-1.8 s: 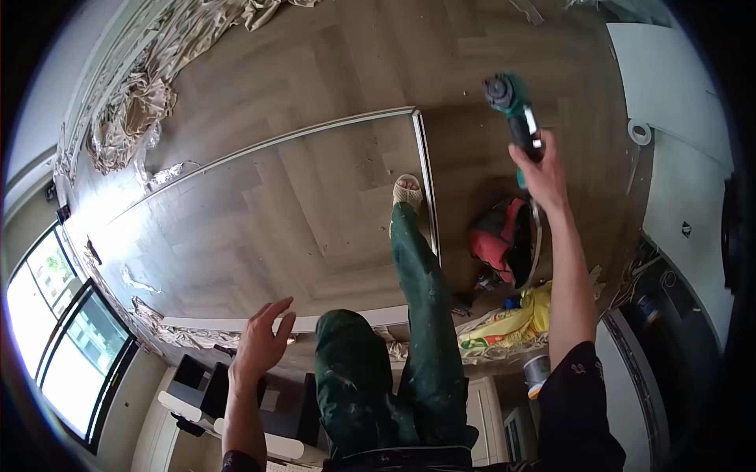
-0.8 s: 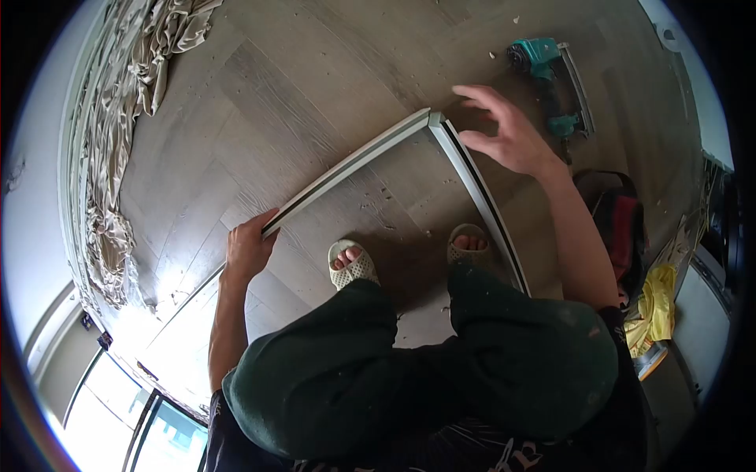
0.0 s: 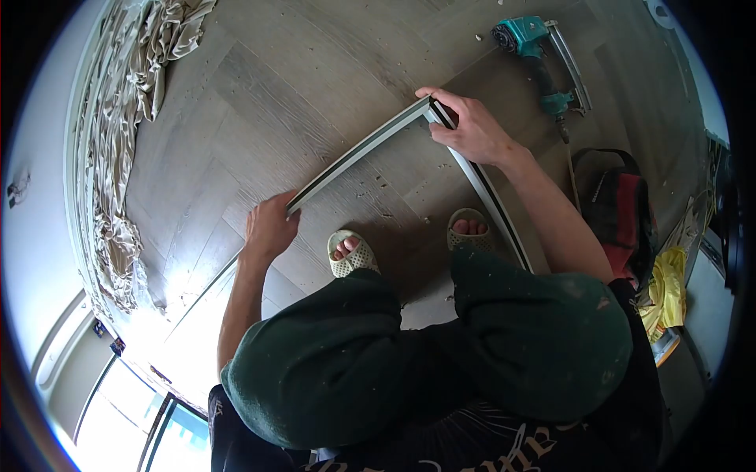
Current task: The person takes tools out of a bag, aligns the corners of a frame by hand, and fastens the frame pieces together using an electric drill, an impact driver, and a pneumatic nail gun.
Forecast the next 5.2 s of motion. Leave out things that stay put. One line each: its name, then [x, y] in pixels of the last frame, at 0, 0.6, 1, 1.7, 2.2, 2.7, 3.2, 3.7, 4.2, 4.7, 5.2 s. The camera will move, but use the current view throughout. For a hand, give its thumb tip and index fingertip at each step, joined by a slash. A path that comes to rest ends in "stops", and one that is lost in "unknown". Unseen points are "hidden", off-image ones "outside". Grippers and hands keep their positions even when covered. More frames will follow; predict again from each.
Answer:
long white frame piece: [269, 224] [273, 228] [263, 235] [244, 245] [244, 258] [258, 245] [239, 262] [254, 249] [234, 265] hidden hidden
short white frame piece: [489, 195] [491, 195] [492, 182] [489, 179] [495, 161] [493, 179] [496, 190] [491, 194] stops
left hand: [297, 214]/[298, 195] [398, 131]/[405, 111] [344, 177]/[342, 154] [235, 269]/[233, 253] [240, 272]/[239, 256] [254, 259]/[250, 243] [416, 127]/[436, 99] [412, 125]/[427, 97] [414, 127]/[426, 103] [425, 128]/[431, 96] [456, 142]/[433, 102]
right hand: [436, 126]/[420, 94] [427, 119]/[419, 90] [412, 108]/[414, 104] [417, 106]/[415, 103] [422, 102]/[416, 99] [422, 106]/[419, 101] [436, 126]/[432, 90] [439, 129]/[428, 93] [440, 130]/[428, 95] [440, 128]/[436, 85] [454, 105]/[446, 86]

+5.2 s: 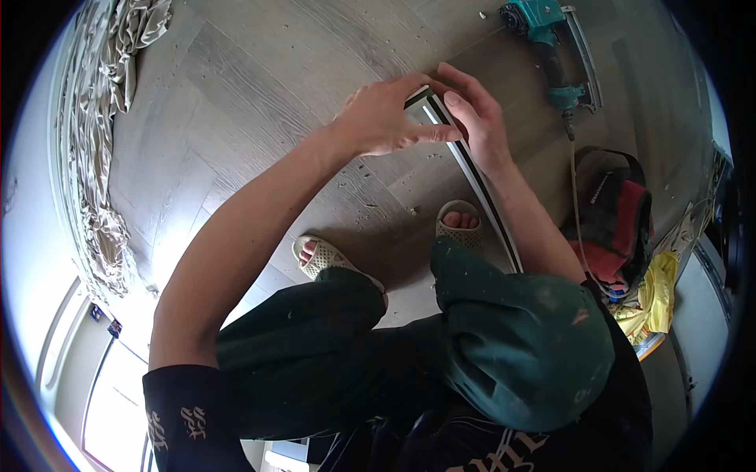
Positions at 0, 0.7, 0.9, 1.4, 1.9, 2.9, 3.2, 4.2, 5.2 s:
teal pneumatic nail gun: [548, 41] [549, 42] [547, 42] [574, 26] [559, 57] [500, 87] [497, 84] [516, 82] [566, 76]
short white frame piece: [480, 183] [483, 190] [483, 190] [484, 183] [483, 184] [501, 195] [500, 198] [492, 189] [481, 189]
beige air hose: [575, 195] [592, 201] [597, 203] [610, 209] [572, 214] [581, 200] [579, 197] [579, 205] [545, 230]
left hand: [448, 139]/[424, 88] [456, 136]/[421, 88] [459, 137]/[420, 89] [461, 135]/[423, 94] [458, 136]/[423, 90] [461, 139]/[417, 85] [461, 139]/[415, 85] [460, 137]/[419, 87] [425, 115]/[422, 79]
right hand: [449, 96]/[441, 71] [544, 69]/[557, 59] [545, 66]/[567, 56] [566, 35]/[580, 26] [566, 52]/[566, 67] [505, 93]/[528, 101] [503, 93]/[528, 101] [516, 89]/[534, 97] [573, 86]/[590, 84]

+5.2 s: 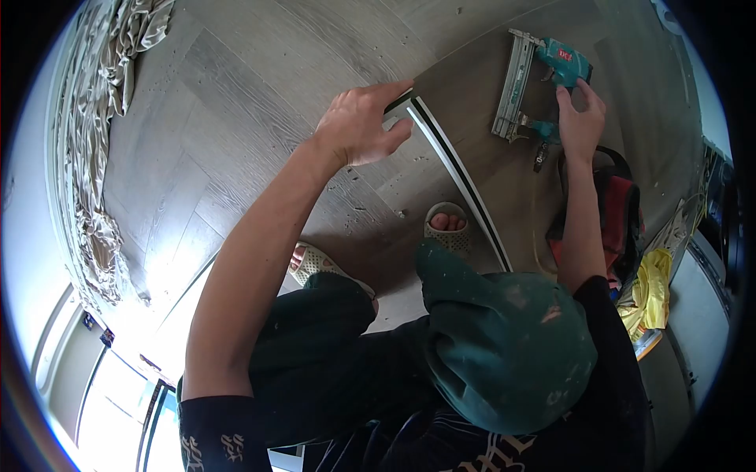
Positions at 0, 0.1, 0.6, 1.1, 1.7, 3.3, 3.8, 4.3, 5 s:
teal pneumatic nail gun: [549, 78] [551, 80] [551, 80] [551, 80] [551, 80] [551, 80] [551, 80] [543, 82] [472, 71]
long white frame piece: hidden hidden hidden hidden [338, 136] hidden [293, 174] [284, 195] hidden
left hand: [410, 116]/[406, 82] [412, 121]/[408, 83] [414, 124]/[401, 91] [376, 132]/[397, 106] [382, 126]/[393, 102] unknown
right hand: [555, 85]/[572, 83] [505, 110]/[516, 83] [438, 148]/[427, 110] [430, 147]/[425, 124] [434, 145]/[430, 126] unknown

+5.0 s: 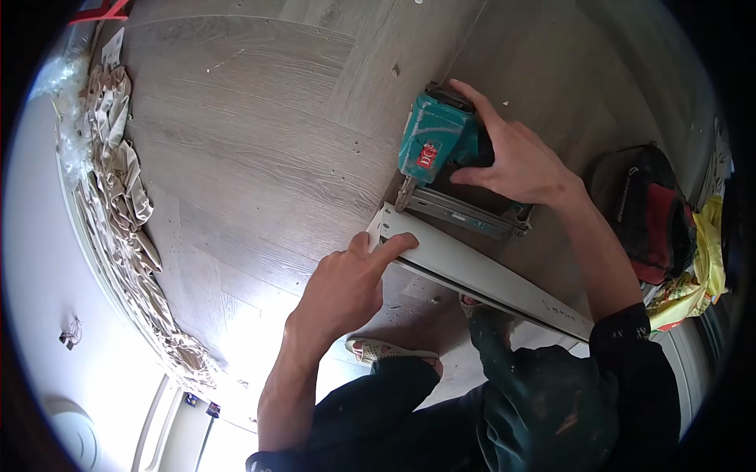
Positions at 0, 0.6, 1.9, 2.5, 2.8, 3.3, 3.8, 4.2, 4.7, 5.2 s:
teal pneumatic nail gun: [446, 153] hidden [441, 154] [462, 135] [484, 89] [472, 115] [501, 103] [533, 36] stops
long white frame piece: hidden hidden hidden hidden [293, 351] [307, 341] [307, 341] [295, 389] [306, 362] [313, 358]
short white frame piece: [484, 278] [482, 276] [481, 277] [485, 277] [479, 282] [482, 278] [482, 278] [484, 288] [513, 300] [489, 285]
beige air hose: hidden hidden hidden hidden hidden [543, 284] [566, 279] [572, 238] [572, 238] [679, 285]
left hand: [370, 274]/[405, 241] [370, 275]/[409, 240] [369, 274]/[407, 239] [368, 274]/[406, 240] [372, 280]/[391, 229] [336, 301]/[308, 249] [340, 334]/[318, 298] [344, 350]/[333, 319] [359, 309]/[343, 261] [430, 306]/[425, 239]

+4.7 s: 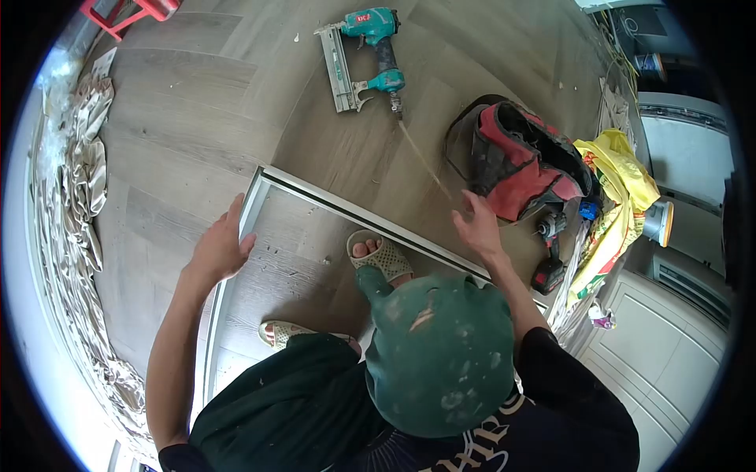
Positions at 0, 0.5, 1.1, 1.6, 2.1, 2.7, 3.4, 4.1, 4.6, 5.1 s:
teal pneumatic nail gun: [366, 50] [366, 50] [378, 38] outside [112, 184] [191, 174] [202, 175] [205, 174] [198, 173] [199, 173]
long white frame piece: [213, 321] [215, 302] [215, 302] [215, 302] [215, 302] [190, 308] [193, 298] stops
short white frame piece: [390, 231] [359, 215] [359, 215] [359, 215] [359, 215] [375, 223] [389, 229] [402, 233] [406, 232] [411, 233]
beige air hose: [431, 171] [503, 115] [458, 144] [414, 159] [214, 275] [240, 270] [259, 277] [270, 283] [273, 281] [281, 284]
left hand: [249, 238]/[237, 196] [271, 149]/[267, 114] [422, 43]/[402, 51] outside [96, 194]/[101, 188] [176, 190]/[188, 186] [190, 189]/[201, 189] [194, 188]/[210, 185] [188, 190]/[202, 186] [191, 192]/[197, 194]
right hand: [456, 213]/[464, 192] [543, 143]/[542, 129] [465, 148]/[460, 123] [453, 191]/[440, 156] [333, 205]/[321, 186] [308, 212]/[307, 188] [311, 207]/[305, 185] [314, 208]/[306, 184] [313, 206]/[302, 179] [312, 206]/[299, 177]

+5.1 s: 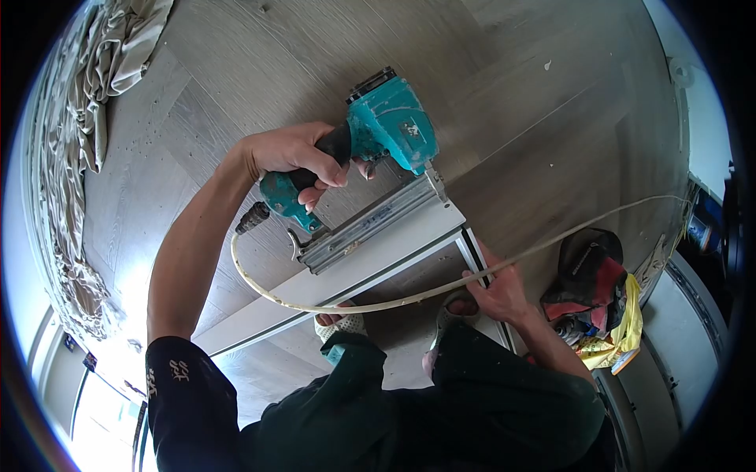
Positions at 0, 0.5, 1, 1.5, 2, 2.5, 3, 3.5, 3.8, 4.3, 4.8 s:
teal pneumatic nail gun: [354, 149] [351, 152] [355, 155] [357, 158] [342, 146] [533, 57] [584, 88] [575, 100] stops
long white frame piece: [267, 316] [267, 318] [269, 319] [271, 320] [264, 321] [416, 302] stops
short white frame piece: [494, 304] [495, 302] [496, 306] [496, 307] [493, 296] [457, 264] [461, 281] stops
beige air hose: [366, 308] [366, 305] [363, 307] [364, 307] [362, 306] [494, 265] [483, 243] [495, 262] stops
left hand: [337, 182]/[339, 182] [337, 185]/[342, 185] [337, 196]/[324, 191] [338, 200]/[332, 194] [330, 183]/[332, 184] [523, 35]/[520, 43] [580, 77]/[576, 83] [553, 127]/[538, 103] [551, 191]/[559, 156] [545, 342]/[543, 331] [554, 383]/[551, 379]
right hand: [468, 275]/[471, 234] [468, 276]/[470, 235] [469, 275]/[470, 235] [469, 276]/[470, 236] [466, 275]/[470, 236] [484, 309]/[510, 258] [535, 369]/[540, 350] [553, 367]/[550, 358] [576, 358]/[575, 350] [598, 320]/[600, 323] [601, 326]/[603, 326]

